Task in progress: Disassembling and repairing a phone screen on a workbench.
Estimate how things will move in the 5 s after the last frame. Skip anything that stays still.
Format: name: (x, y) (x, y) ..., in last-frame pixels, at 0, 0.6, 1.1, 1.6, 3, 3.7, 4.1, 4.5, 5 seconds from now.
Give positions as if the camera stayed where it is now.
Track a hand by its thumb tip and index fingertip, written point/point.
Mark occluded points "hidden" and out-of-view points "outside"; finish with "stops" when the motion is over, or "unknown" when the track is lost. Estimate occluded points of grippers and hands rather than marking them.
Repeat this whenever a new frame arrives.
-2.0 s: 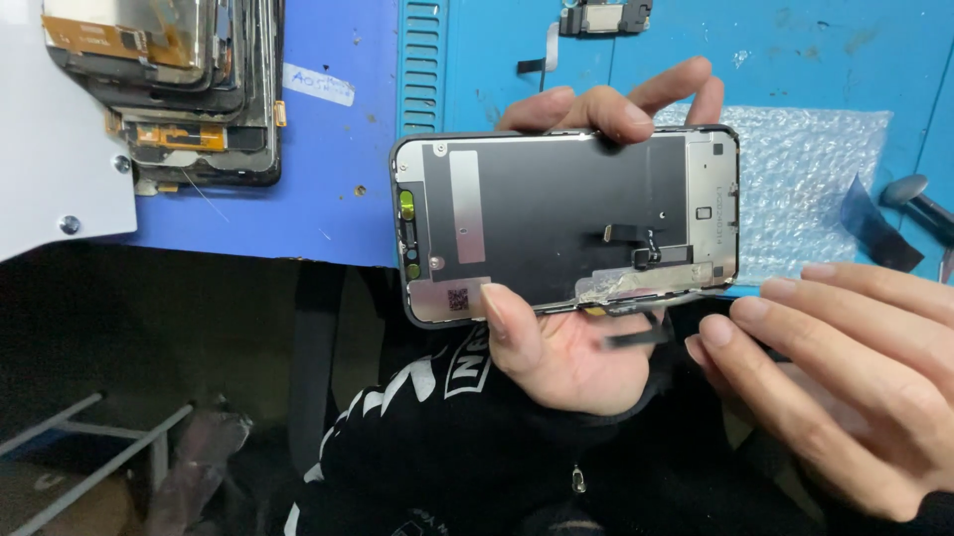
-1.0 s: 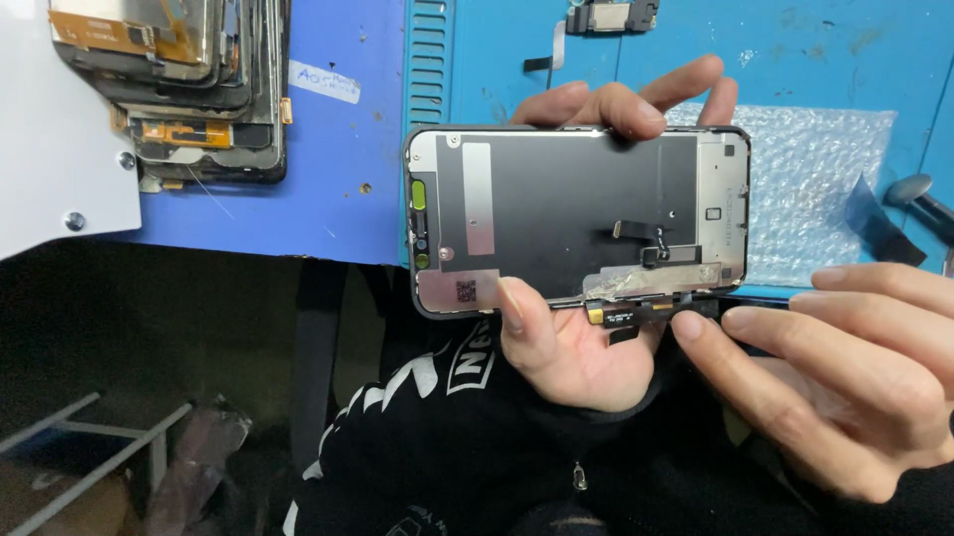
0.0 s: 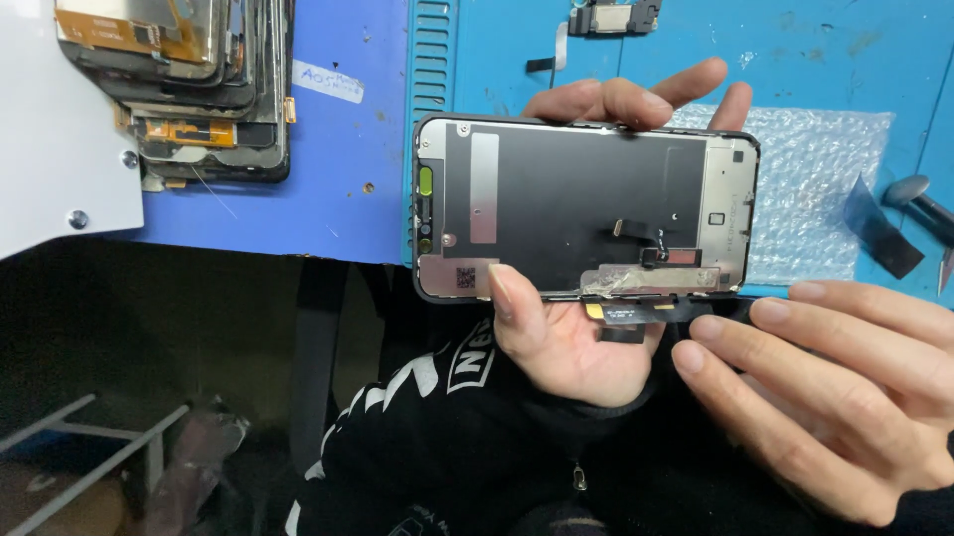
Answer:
black phone screen: (584, 210) (591, 209) (602, 198) (609, 190) (733, 203) (775, 215) (769, 209) (760, 219) (779, 207)
metal screen backplate: (593, 210) (598, 209) (609, 199) (617, 192) (734, 210) (776, 219) (770, 214) (751, 217) (760, 200)
left hand: (525, 253)/(645, 135) (501, 157)/(567, 109) (488, 149)/(563, 103) (489, 152)/(571, 110) (545, 60)/(855, 120) (609, 53)/(894, 150) (615, 11)/(875, 163) (611, 35)/(893, 147) (612, 32)/(897, 122)
right hand: (718, 371)/(677, 356) (762, 398)/(731, 358) (718, 328)/(710, 296) (771, 376)/(694, 320) (923, 143)/(945, 76) (898, 111)/outside (913, 63)/outside (845, 50)/(855, 25) (834, 48)/(844, 25)

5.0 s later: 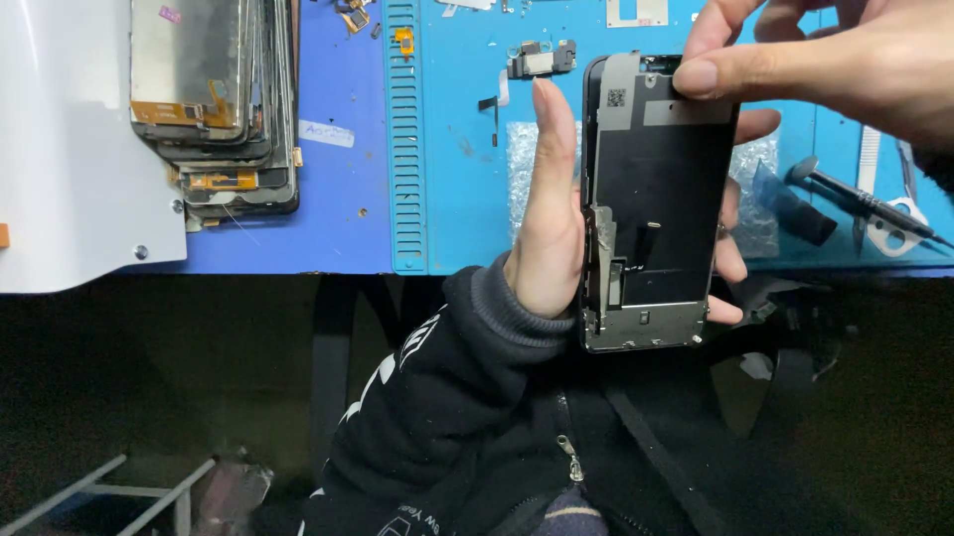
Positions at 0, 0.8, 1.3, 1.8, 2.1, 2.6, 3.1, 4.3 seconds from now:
black phone screen: (657, 204) (644, 198) (641, 193) (640, 187) (644, 187) (646, 185) (654, 185) (657, 193)
metal screen backplate: (660, 205) (648, 200) (646, 194) (647, 188) (651, 189) (653, 186) (662, 186) (678, 188)
left hand: (513, 98)/(731, 138) (514, 114)/(712, 143) (512, 109)/(700, 115) (548, 141)/(684, 127) (553, 145)/(683, 119) (556, 149)/(676, 103) (570, 166)/(692, 101) (559, 147)/(705, 116)
right hand: (692, 94)/(703, 77) (681, 168)/(686, 118) (652, 275)/(655, 233) (659, 283)/(672, 244) (694, 290)/(671, 253) (691, 296)/(662, 271) (754, 247)/(757, 197) (744, 246)/(742, 224)

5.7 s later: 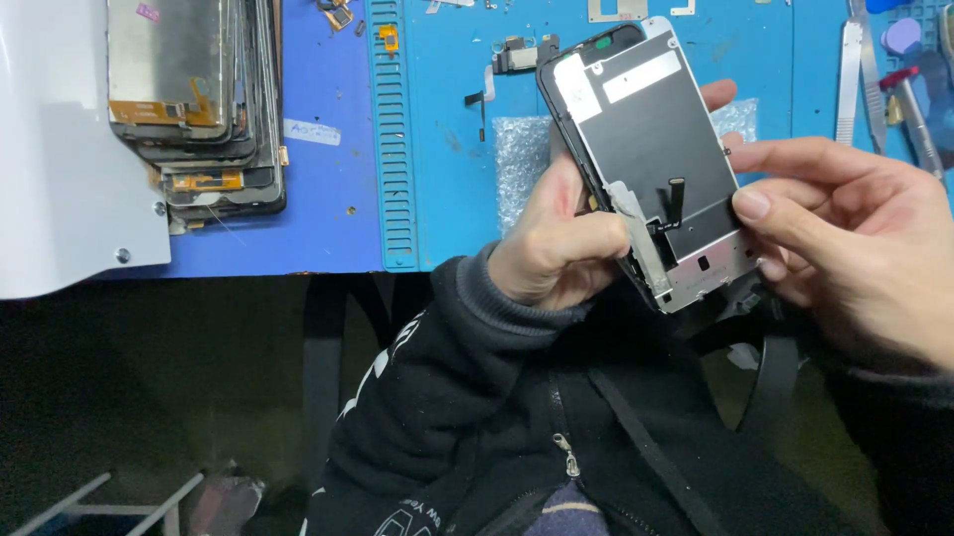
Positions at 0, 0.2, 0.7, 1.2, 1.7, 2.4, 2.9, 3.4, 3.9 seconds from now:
black phone screen: (642, 173) (641, 172) (641, 171) (639, 175) (640, 183) (636, 189) (628, 172) (601, 171) (507, 178)
metal screen backplate: (659, 168) (658, 167) (664, 163) (683, 156) (682, 135) (684, 96) (759, 60) (795, 87) (854, 83)
left hand: (622, 242)/(681, 90) (617, 242)/(674, 86) (612, 245)/(682, 85) (621, 246)/(667, 110) (621, 241)/(655, 121) (621, 241)/(621, 100) (614, 177)/(658, 85) (603, 149)/(652, 53) (432, 158)/(489, 39)
right hand: (745, 199)/(726, 162) (745, 206)/(725, 164) (747, 200)/(730, 153) (772, 185)/(756, 146) (776, 164)/(770, 127) (786, 127)/(774, 88) (862, 109)/(835, 76) (894, 141)/(875, 102) (941, 144)/(936, 97)

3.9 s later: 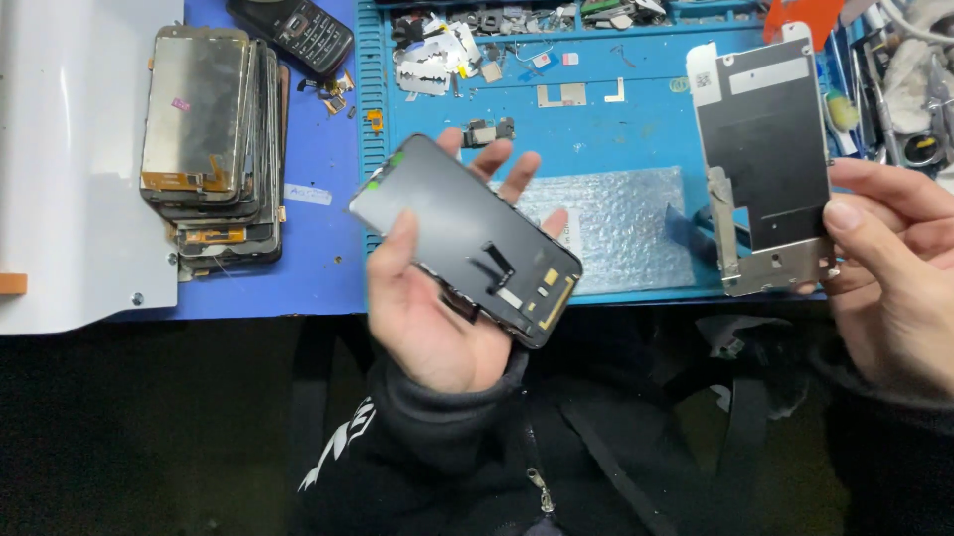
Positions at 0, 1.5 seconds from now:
black phone screen: (467, 240) (444, 232)
left hand: (402, 226)/(454, 137) (327, 286)/(383, 130)
right hand: (838, 210)/(830, 172) (534, 313)/(511, 156)

